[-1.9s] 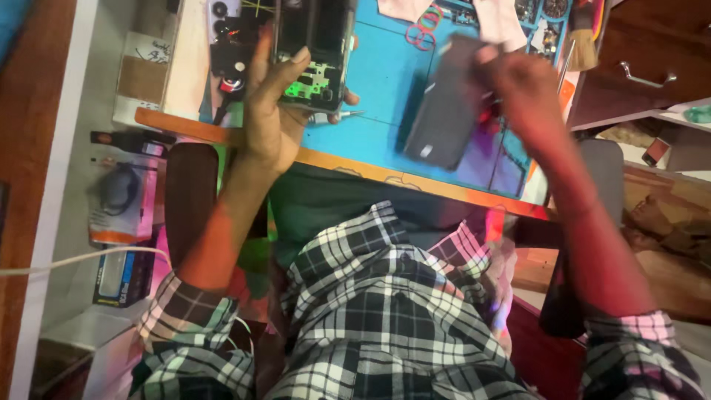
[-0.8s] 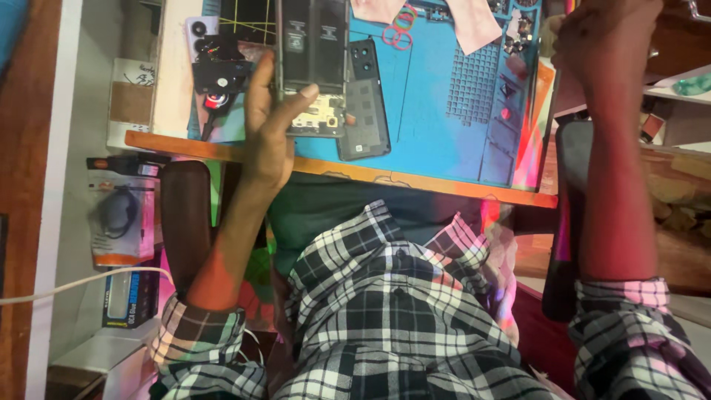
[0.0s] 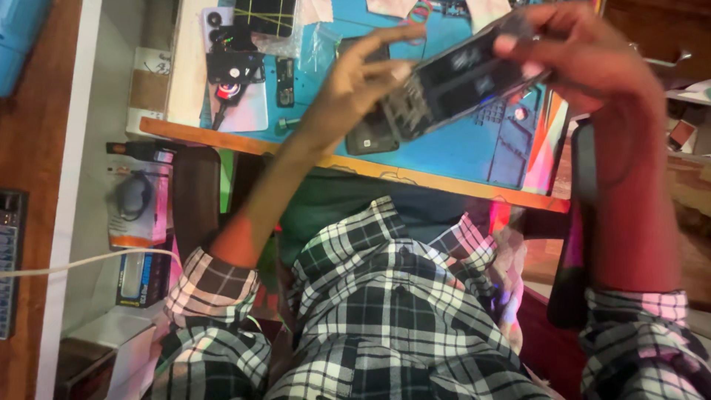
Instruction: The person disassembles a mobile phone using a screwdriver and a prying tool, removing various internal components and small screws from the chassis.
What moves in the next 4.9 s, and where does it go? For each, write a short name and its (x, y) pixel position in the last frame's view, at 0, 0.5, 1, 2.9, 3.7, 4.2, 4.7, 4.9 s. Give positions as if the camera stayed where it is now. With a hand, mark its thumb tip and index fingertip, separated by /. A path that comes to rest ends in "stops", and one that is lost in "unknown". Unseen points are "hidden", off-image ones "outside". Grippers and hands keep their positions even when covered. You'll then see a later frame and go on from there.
opened phone chassis with exposed battery: (464, 76) (487, 38) (447, 95) stops
light blue-grey precision screwdriver: (291, 123) (328, 114) hidden (371, 108) hidden hidden hidden hidden
left hand: (403, 76)/(415, 35) (350, 131)/(333, 102) (350, 91)/(341, 84) (392, 123)/(383, 70) (390, 129)/(387, 74) (396, 124)/(384, 97) (393, 119)/(390, 66) (397, 129)/(391, 72)
right hand: (517, 39)/(507, 22) (532, 48)/(543, 39) (478, 129)/(474, 124) (444, 28)/(447, 20) (434, 36)/(417, 31) (389, 34)/(382, 28) unknown

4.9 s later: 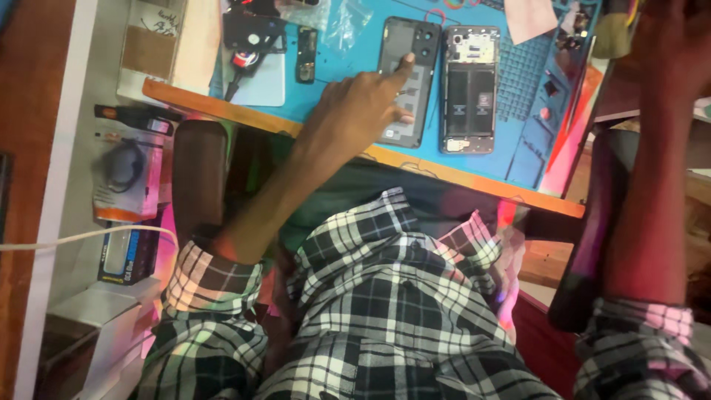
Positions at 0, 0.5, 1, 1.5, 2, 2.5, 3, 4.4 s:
light blue-grey precision screwdriver: hidden hidden hidden hidden (378, 62) (423, 107) (647, 17) (499, 44)
left hand: (409, 117)/(408, 55) (407, 117)/(405, 55) (409, 117)/(406, 53) (410, 117)/(406, 54) (409, 76)/(404, 30) (409, 74)/(409, 81) (426, 76)/(420, 68) (416, 37)/(434, 10)
right hand: (660, 8)/(670, 3) outside (675, 10)/outside (681, 25)/(689, 19) (658, 17)/(666, 5) (433, 131)/(412, 114) (606, 18)/(604, 18) (481, 57)/(486, 29)

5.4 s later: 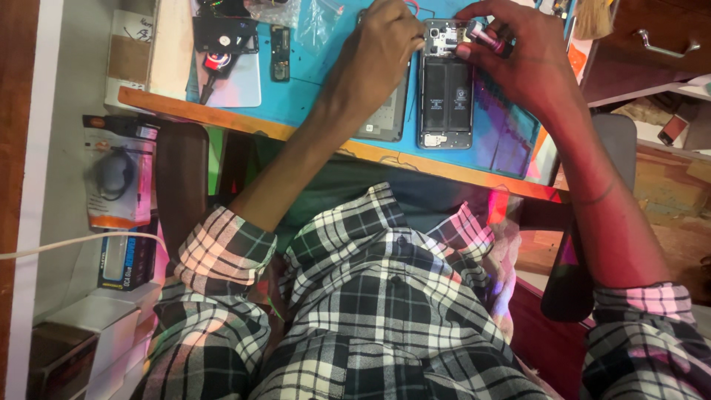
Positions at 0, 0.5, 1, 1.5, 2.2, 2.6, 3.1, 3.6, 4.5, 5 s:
light blue-grey precision screwdriver: (484, 38) (479, 37) (479, 39) (481, 41) (484, 39) (482, 42) (502, 23) (501, 22) (497, 19) (493, 21)
left hand: (422, 40)/(420, 33) (404, 42)/(416, 31) outside/(391, 11) (401, 6)/(390, 15) (402, 15)/(404, 13) (411, 20)/(401, 27) (437, 21)/(438, 18) (689, 179)/outside (438, 103)/(437, 85) (439, 104)/(441, 81)
right hand: (464, 52)/(469, 21) (462, 54)/(463, 20) (461, 54)/(461, 23) (462, 54)/(464, 23) (463, 53)/(466, 20) (463, 57)/(467, 22) (486, 29)/(494, 27) unknown

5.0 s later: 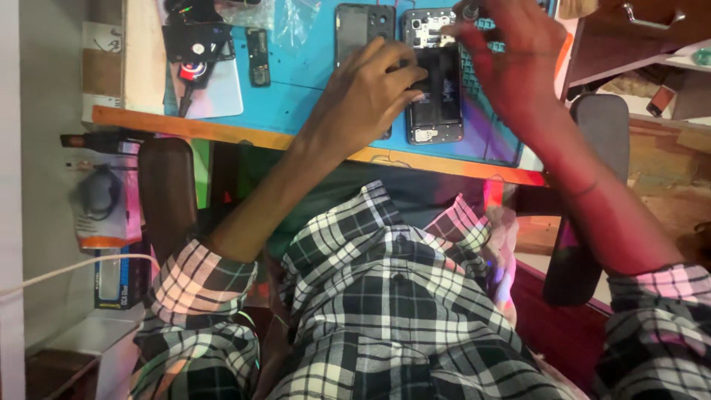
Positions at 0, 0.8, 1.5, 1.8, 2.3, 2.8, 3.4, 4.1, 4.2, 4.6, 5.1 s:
light blue-grey precision screwdriver: (469, 12) (481, 20) (483, 19) (482, 19) (485, 18) (475, 22) (468, 18) stops
left hand: (420, 99)/(421, 76) (423, 94)/(423, 76) (424, 94)/(424, 76) (423, 94)/(424, 75) (423, 92)/(421, 77) (423, 80)/(420, 60) (385, 50)/(369, 45) (385, 60)/(354, 54) (385, 60)/(352, 55) (380, 58)/(356, 52) (379, 60)/(356, 53)
right hand: (472, 27)/outside (530, 32)/(516, 12) (517, 21)/(514, 8) (520, 24)/(512, 7) (520, 21)/(511, 12) (488, 10)/(507, 1) (484, 9)/outside (475, 15)/(487, 12) (473, 13)/(486, 12) (470, 17)/(482, 12) (506, 26)/(490, 1)

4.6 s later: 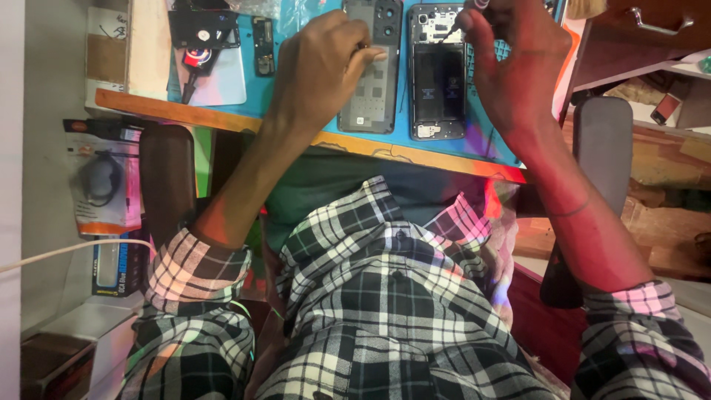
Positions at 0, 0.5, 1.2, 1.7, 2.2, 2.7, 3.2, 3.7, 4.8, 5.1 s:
left hand: (384, 55)/(360, 49) (382, 57)/(360, 50) (381, 57)/(362, 50) (383, 56)/(362, 51) (339, 5)/outside (327, 11)/outside (338, 22)/(359, 3) (339, 22)/(362, 3) (348, 26)/(366, 11) (349, 24)/(365, 10)
right hand: (475, 15)/(488, 10) (512, 25)/outside (502, 25)/outside (497, 30)/outside (503, 31)/outside (510, 36)/outside (495, 32)/outside (494, 17)/outside stops

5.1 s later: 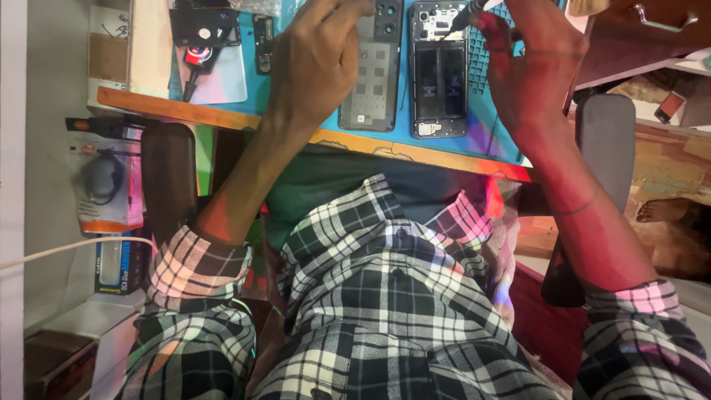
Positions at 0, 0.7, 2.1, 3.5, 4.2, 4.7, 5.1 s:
light blue-grey precision screwdriver: (469, 13) (467, 15) (449, 17) (443, 19) (442, 21) (436, 24) (451, 21)
left hand: (349, 21)/(366, 7) (348, 25)/(367, 9) (400, 59)/(386, 51) (380, 46)/(374, 39) (372, 47)/(372, 37) (378, 53)/(372, 41) (377, 57)/(366, 53)
right hand: (496, 16)/outside (513, 24)/outside (457, 26)/outside (463, 19)/(479, 3) (461, 28)/(466, 6) (453, 35)/(454, 13) (471, 32)/(453, 9)

